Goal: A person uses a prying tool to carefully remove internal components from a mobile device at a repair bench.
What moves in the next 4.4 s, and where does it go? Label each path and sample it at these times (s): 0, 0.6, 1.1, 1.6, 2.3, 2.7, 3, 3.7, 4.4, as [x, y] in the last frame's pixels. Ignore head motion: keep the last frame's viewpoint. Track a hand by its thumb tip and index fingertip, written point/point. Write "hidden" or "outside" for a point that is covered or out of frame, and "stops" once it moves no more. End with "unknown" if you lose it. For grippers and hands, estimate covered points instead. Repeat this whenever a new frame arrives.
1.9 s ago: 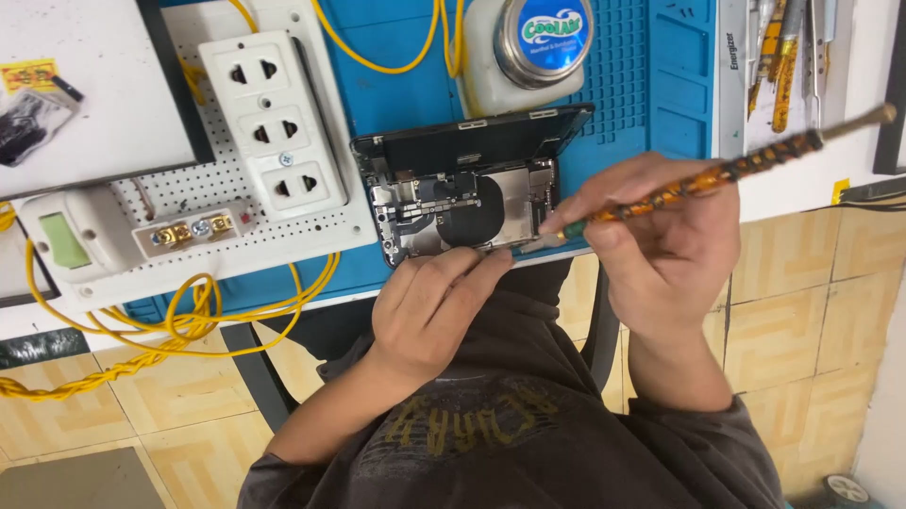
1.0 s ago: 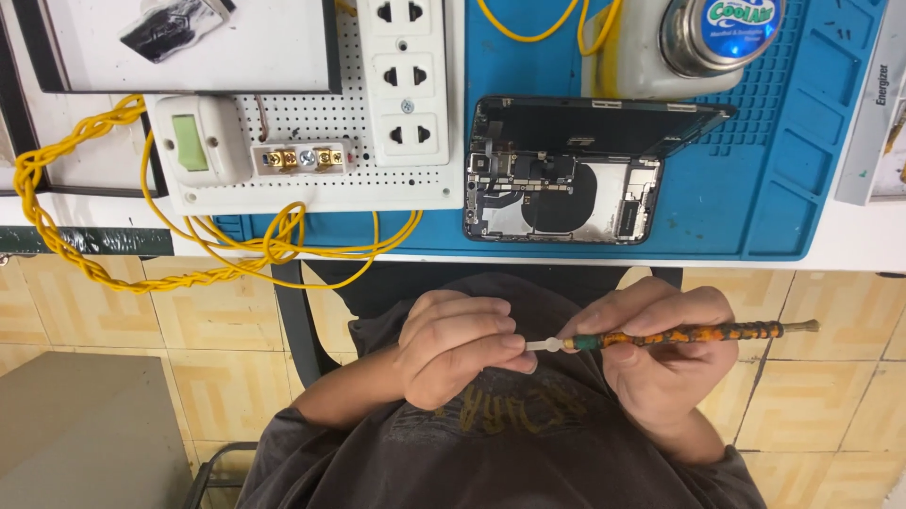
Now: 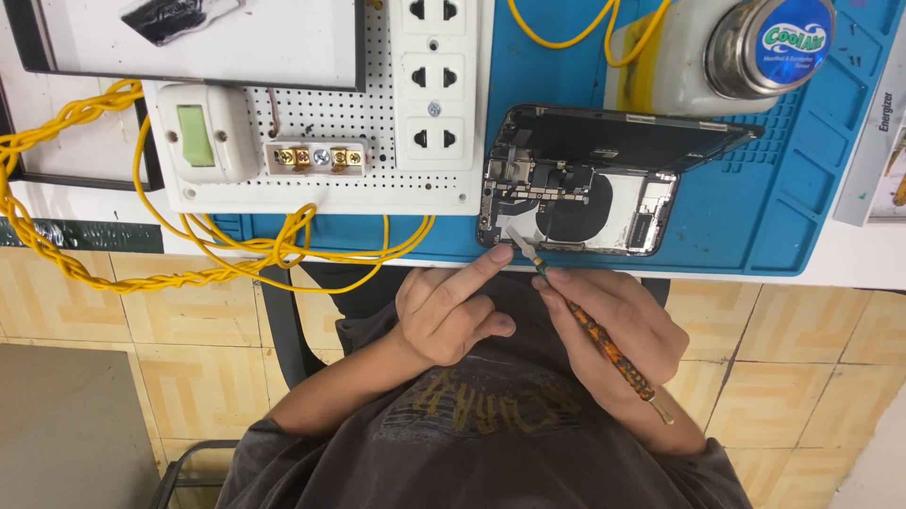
orange patterned prying knife: [593, 328] [587, 339] [584, 339] [587, 338] [565, 345] [557, 351] [554, 348] [551, 354] [548, 358]
left hand: [522, 331]/[490, 308] [517, 311]/[495, 299] [518, 307]/[496, 298] stops
right hand: [546, 288]/[548, 272] [545, 290]/[540, 274] [542, 292]/[537, 276] [543, 288]/[540, 274] [531, 292]/[525, 277] [527, 292]/[522, 283] [522, 295]/[523, 281] [520, 287]/[513, 268] [519, 288]/[510, 268]

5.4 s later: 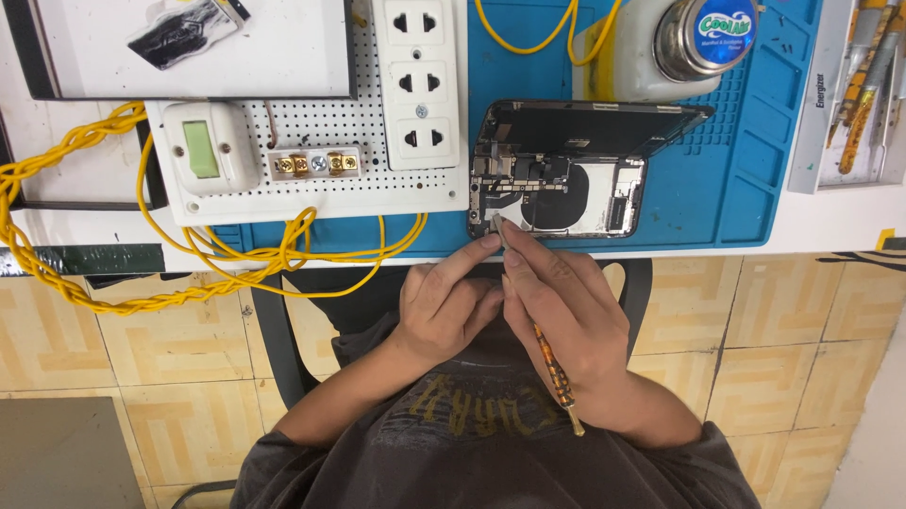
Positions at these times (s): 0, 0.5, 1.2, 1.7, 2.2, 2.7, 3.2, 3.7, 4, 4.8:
orange patterned prying knife: [542, 336] [534, 341] [530, 341] [529, 345] [520, 346] [524, 350] [519, 349] [512, 350] [518, 346] [509, 345]
left hand: [499, 293]/[489, 290] [496, 294]/[488, 286] [492, 297]/[475, 297] [491, 298]/[480, 293] [490, 295]/[471, 305] [491, 302]/[471, 305] [488, 292]/[472, 293] [474, 282]/[465, 299] [485, 283]/[470, 294] [476, 283]/[471, 291]

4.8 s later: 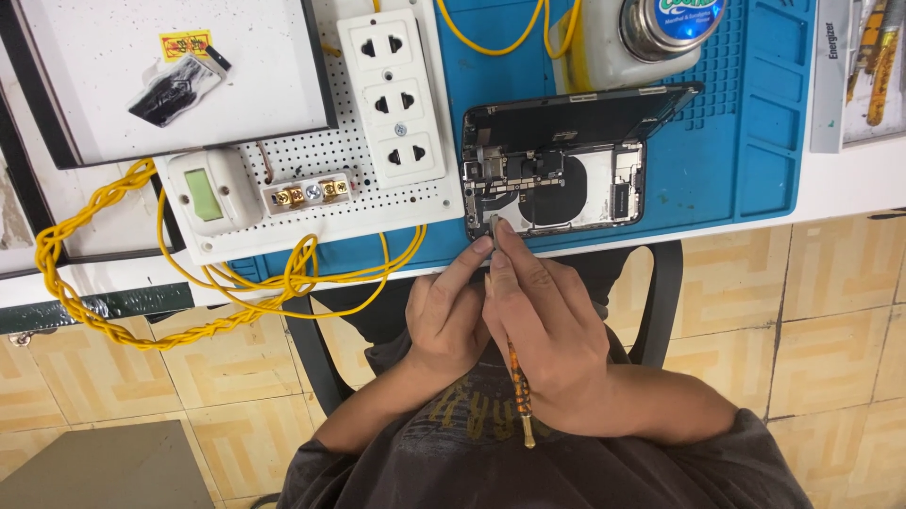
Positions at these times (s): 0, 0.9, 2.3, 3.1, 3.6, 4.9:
left hand: [481, 285]/[479, 293] [486, 286]/[478, 295] [483, 287]/[483, 286] [484, 284]/[485, 282] [489, 289]/[488, 275] [489, 287]/[482, 289]

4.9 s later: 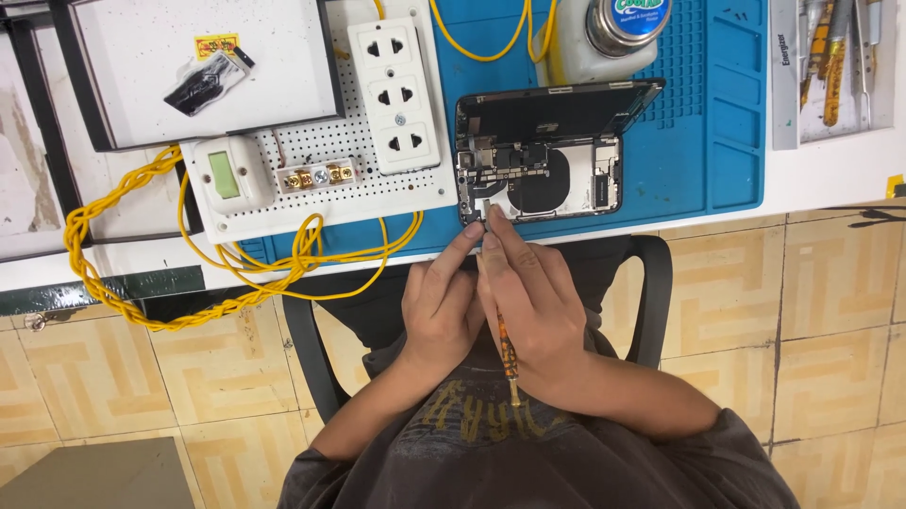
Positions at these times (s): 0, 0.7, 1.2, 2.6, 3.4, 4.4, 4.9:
orange patterned prying knife: [501, 314] [511, 308] [547, 292] [602, 281] [619, 259] [622, 340] [601, 281]
left hand: [481, 275]/[475, 279] [489, 272]/[480, 281] [492, 279]/[479, 287] [494, 274]/[491, 280] [477, 268]/[477, 273] [517, 363]/[510, 344] [493, 293]/[474, 290]
right hand: [485, 257]/[487, 247] [488, 253]/[484, 238] [513, 257]/[508, 238] [565, 259]/[545, 246] [588, 239]/[561, 247] [573, 337]/[541, 340] [581, 224]/[562, 246]

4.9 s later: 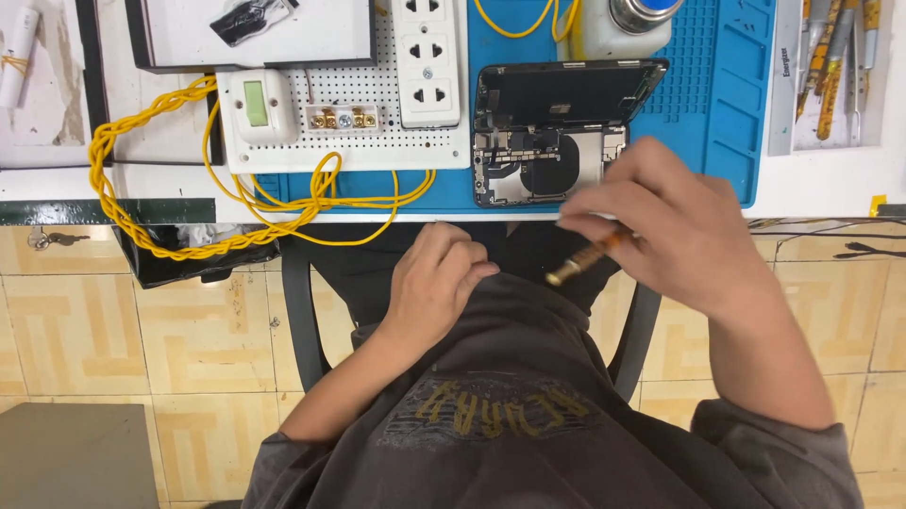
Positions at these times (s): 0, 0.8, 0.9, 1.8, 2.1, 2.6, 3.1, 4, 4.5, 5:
orange patterned prying knife: [602, 247] [531, 224] [528, 224] [559, 236] [553, 231] [554, 237] [555, 238] [692, 285] [603, 332] hidden
left hand: [494, 261]/[477, 255] [534, 295]/[479, 284] [534, 295]/[480, 284] [512, 259]/[493, 267] [517, 263]/[492, 266] [520, 262]/[488, 266] [519, 261]/[488, 265] [518, 261]/[488, 267] [543, 298]/[523, 302] [543, 291]/[518, 315]
right hand: [588, 194]/[569, 209] [547, 171]/[511, 171] [552, 169]/[514, 171] [553, 170]/[539, 180] [556, 167]/[515, 179] [532, 177]/[505, 179] [525, 182]/[504, 179] [600, 272]/[619, 244] [561, 311]/[534, 304] [660, 299]/[633, 275]

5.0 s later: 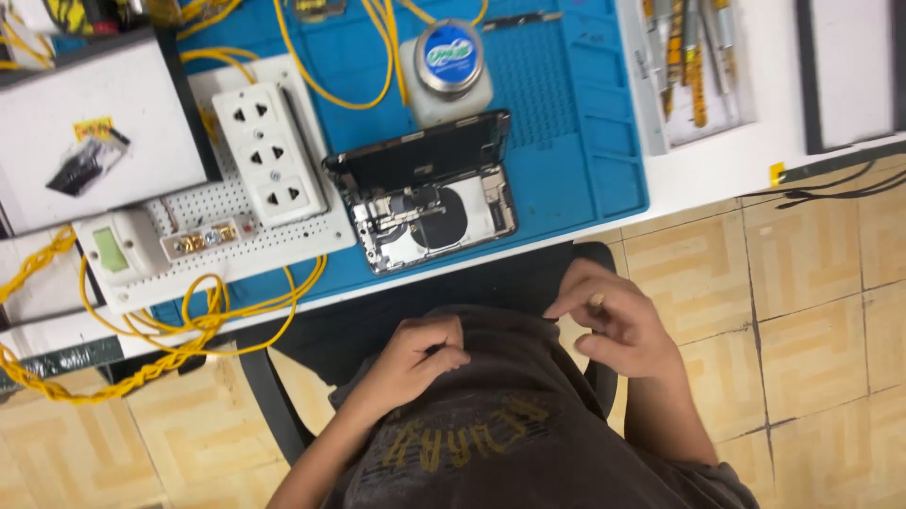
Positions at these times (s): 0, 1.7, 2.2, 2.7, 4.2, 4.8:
thick dark-handled tool with thin metal rod: hidden hidden hidden hidden [651, 293] [587, 353]
right hand: [572, 330]/[546, 308] outside unknown

